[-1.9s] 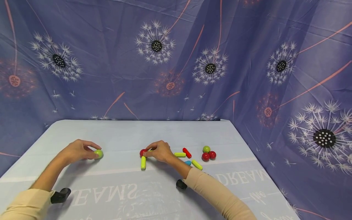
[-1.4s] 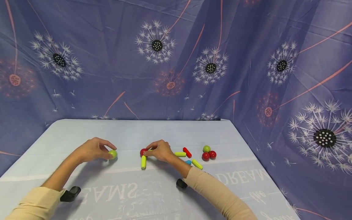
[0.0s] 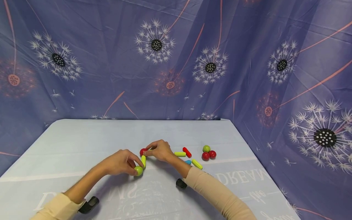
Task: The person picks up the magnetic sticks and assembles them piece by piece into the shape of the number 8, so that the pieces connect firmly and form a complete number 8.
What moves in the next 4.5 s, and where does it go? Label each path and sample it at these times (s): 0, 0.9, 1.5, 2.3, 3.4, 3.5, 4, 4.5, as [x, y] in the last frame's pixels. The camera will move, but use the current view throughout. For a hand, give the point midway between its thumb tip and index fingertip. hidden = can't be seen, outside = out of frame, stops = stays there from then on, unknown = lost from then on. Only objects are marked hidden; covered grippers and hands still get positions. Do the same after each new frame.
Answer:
left hand: [139, 174] [143, 175] [144, 173] [144, 173] [144, 170] stops
right hand: [143, 153] [144, 153] [143, 153] [144, 152] [168, 146] [170, 147] [175, 152] [178, 154]

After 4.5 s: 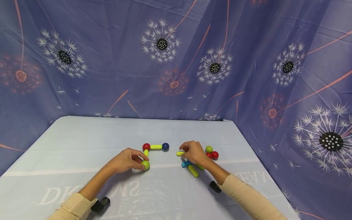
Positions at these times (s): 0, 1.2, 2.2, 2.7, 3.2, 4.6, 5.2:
yellow magnetic stick: [181, 154] [181, 154] [174, 155] [167, 160] [161, 164] [157, 165] [155, 165]
right hand: [181, 154] [181, 156] [174, 157] [166, 162] [160, 166] [155, 166] [154, 167]

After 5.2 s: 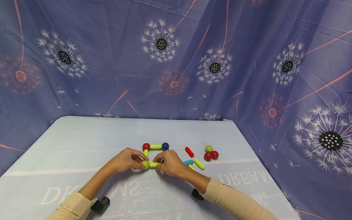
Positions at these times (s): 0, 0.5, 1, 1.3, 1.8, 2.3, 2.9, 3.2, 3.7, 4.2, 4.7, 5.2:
right hand: [154, 167] [154, 166] [154, 166] [155, 164] [168, 152] [187, 143] [203, 140] [207, 142] [209, 146] [208, 148] [208, 147] [208, 143]

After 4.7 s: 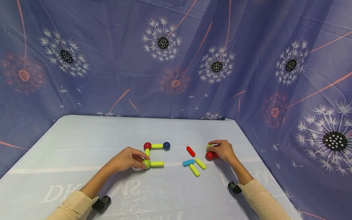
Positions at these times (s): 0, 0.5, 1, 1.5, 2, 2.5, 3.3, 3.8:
green magnetic ball: [210, 148] [210, 144] [208, 142] [200, 142] [188, 148] [178, 155] [171, 163] [169, 164]
right hand: [210, 147] [209, 142] [207, 141] [199, 142] [186, 149] [176, 155] [167, 164] [166, 165]

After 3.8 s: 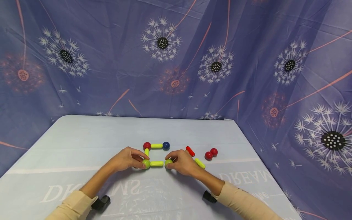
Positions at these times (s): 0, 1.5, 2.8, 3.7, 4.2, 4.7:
right hand: [165, 165] [163, 163] [185, 147] [187, 150] stops

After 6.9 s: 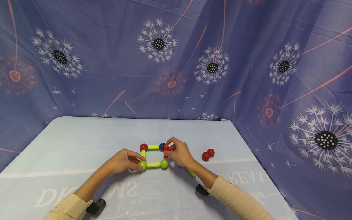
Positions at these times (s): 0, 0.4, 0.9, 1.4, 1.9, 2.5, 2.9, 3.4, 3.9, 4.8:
right hand: [164, 150] [163, 151] [162, 151] [163, 148] [162, 147] [162, 148] [162, 148] [162, 149] [162, 153] [164, 159]

